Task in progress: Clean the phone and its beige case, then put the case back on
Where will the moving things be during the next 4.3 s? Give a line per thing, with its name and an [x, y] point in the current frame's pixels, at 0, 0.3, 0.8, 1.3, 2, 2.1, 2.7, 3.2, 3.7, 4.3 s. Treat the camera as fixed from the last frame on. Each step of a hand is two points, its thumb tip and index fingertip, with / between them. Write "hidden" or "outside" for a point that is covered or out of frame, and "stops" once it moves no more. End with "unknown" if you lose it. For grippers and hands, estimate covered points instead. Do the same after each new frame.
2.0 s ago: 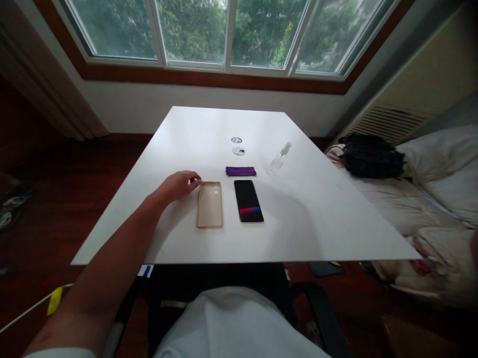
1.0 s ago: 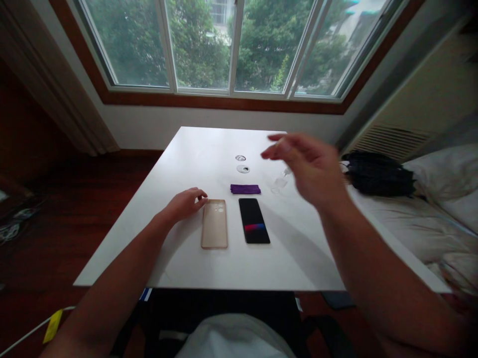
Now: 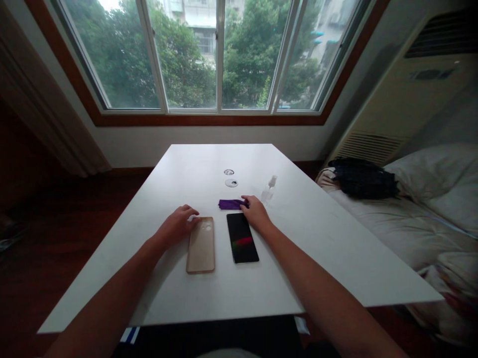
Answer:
small clear spray bottle: [269, 191] [268, 188] [259, 192] [216, 218] [219, 225] [218, 223] [237, 212] [234, 217] [252, 200] hidden
clear spray bottle cap: [273, 181] [273, 181] [258, 181] [204, 215] [207, 222] [206, 221] [178, 205] [184, 212] stops
left hand: [199, 218]/[199, 216] [198, 217]/[199, 215] [200, 213]/[202, 208] [206, 221]/[209, 212] [211, 225]/[208, 222] [212, 225]/[206, 227] [176, 200]/[186, 209] [183, 208]/[188, 213] stops
right hand: [243, 205]/[241, 197] [254, 191]/[257, 190] [254, 193]/[258, 184] [213, 223]/[210, 209] [212, 227]/[215, 222] [212, 227]/[210, 218] [227, 214]/[226, 205] [229, 221]/[224, 216] [242, 205]/[247, 193] [242, 206]/[236, 194]

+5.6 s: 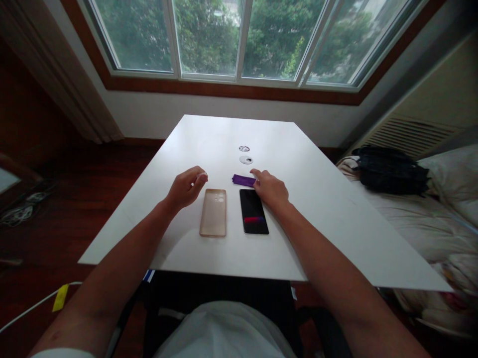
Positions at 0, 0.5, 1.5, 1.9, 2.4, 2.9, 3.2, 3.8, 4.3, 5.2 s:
beige phone case: [214, 213] [214, 213] [214, 213] [214, 213] [214, 213] [214, 213] [214, 213] [214, 213] [214, 213] [218, 201]
small clear spray bottle: hidden hidden [267, 179] [249, 181] [230, 189] [232, 188] [293, 171] stops
clear spray bottle cap: [204, 178] [204, 178] [205, 175] [212, 181] [220, 187] [224, 182] [299, 162] [302, 161] stops
left hand: [206, 177]/[206, 182] [205, 177]/[206, 183] [209, 180]/[207, 178] [215, 185]/[213, 182] [223, 192]/[216, 190] [227, 192]/[225, 177] [211, 186]/[206, 184] [210, 192]/[208, 191] [209, 191]/[206, 192] [213, 179]/[214, 172]
right hand: [257, 182]/[253, 171] [257, 181]/[252, 171] [265, 179]/[263, 169] [244, 185]/[246, 169] [234, 194]/[223, 181] [233, 195]/[228, 178] [283, 169]/[297, 161] [284, 168]/[303, 161] unknown

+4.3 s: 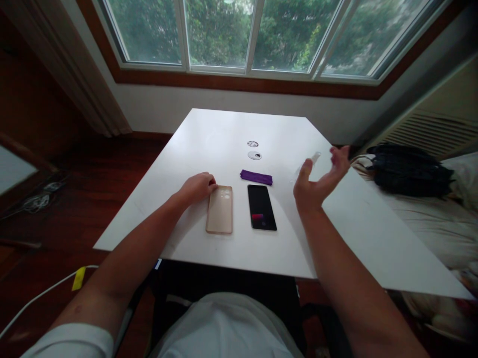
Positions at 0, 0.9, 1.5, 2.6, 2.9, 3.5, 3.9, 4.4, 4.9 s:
beige phone case: [220, 210] [227, 195] [226, 190] [233, 183] [233, 184] [232, 186] [232, 185] [232, 186] [242, 177]
purple cleaning cloth: [256, 177] [264, 171] [237, 171] [250, 174] [250, 175] [248, 174] [253, 172] [250, 175] [256, 173]
left hand: [217, 186]/[214, 186] [223, 173]/[223, 167] [224, 170]/[219, 158] [230, 176]/[229, 183] [230, 176]/[229, 184] [230, 178]/[228, 185] [228, 176]/[227, 185] [230, 177]/[227, 186] [234, 183]/[226, 193]

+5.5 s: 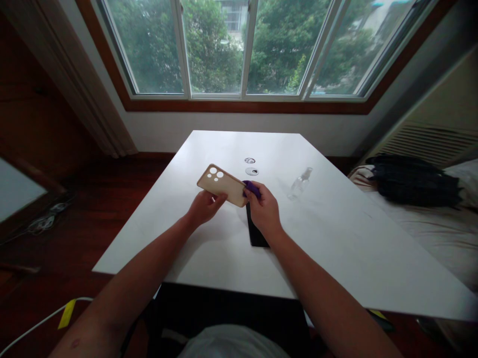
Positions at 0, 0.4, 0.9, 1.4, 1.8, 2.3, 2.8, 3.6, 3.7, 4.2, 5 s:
beige phone case: [224, 186] [228, 194] [227, 204] [229, 198] [230, 199] [229, 203] [230, 197] [226, 193] [227, 192] [230, 192] [233, 202]
purple cleaning cloth: [252, 189] [249, 190] [235, 198] [247, 192] [245, 194] [239, 199] [251, 189] [249, 189] stops
left hand: [225, 195]/[221, 197] [216, 188]/[211, 181] [223, 198]/[221, 198] [220, 195]/[219, 196] [222, 196]/[222, 196] [223, 198]/[224, 199] [221, 195]/[220, 196] [217, 191]/[216, 190] [218, 191]/[217, 190] [220, 191]/[218, 191] [228, 204]/[220, 206]
right hand: [248, 191]/[246, 183] [251, 195]/[243, 186] [239, 200]/[232, 193] [249, 196]/[242, 189] [247, 196]/[241, 188] [242, 200]/[235, 194] [251, 193]/[246, 185] [243, 191]/[243, 184] [243, 190]/[241, 187] [248, 189]/[251, 180] [243, 193]/[241, 194]

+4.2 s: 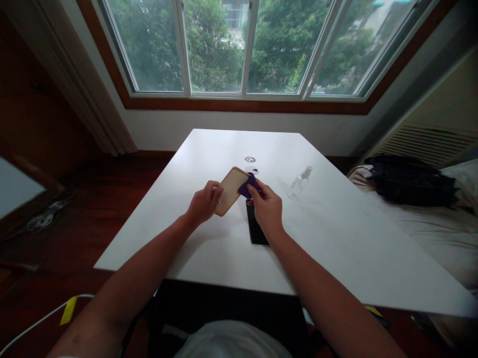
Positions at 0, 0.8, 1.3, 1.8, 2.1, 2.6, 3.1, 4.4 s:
beige phone case: [231, 190] [233, 200] [214, 193] [231, 206] [231, 217] [225, 199] [234, 215] [228, 205]
purple cleaning cloth: [249, 186] [247, 189] [232, 199] [241, 194] [235, 199] [241, 198] [237, 196] [239, 202]
left hand: [221, 190]/[219, 189] [229, 202]/[221, 204] [207, 184]/[210, 196] [220, 196]/[222, 193] [219, 191]/[219, 194] [211, 185]/[212, 189] [225, 198]/[221, 198] [215, 189]/[211, 195]
right hand: [249, 187]/[251, 178] [244, 191]/[242, 192] [230, 202]/[232, 207] [237, 198]/[239, 200] [232, 202]/[238, 207] [234, 200]/[242, 206] [235, 202]/[236, 184] [234, 203]/[232, 188]

